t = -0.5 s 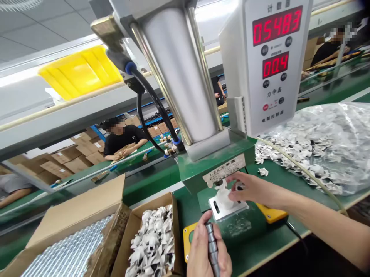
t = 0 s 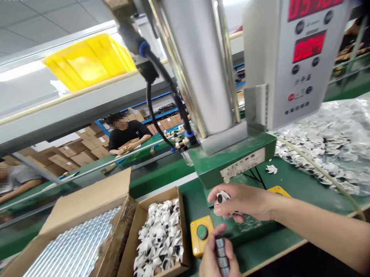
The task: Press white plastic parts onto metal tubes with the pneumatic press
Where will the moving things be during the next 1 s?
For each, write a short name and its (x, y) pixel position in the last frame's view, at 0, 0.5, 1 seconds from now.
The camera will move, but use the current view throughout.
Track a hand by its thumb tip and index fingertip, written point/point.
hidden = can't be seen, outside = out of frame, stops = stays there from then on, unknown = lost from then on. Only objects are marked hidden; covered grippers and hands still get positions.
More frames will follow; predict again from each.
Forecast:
stack of short metal tubes: (222, 256) (230, 266) (237, 194)
left hand: (212, 230)/(223, 228) (220, 230)/(229, 232) (230, 178)/(234, 181)
right hand: (214, 213)/(209, 204) (215, 220)/(210, 219) (273, 170)/(265, 169)

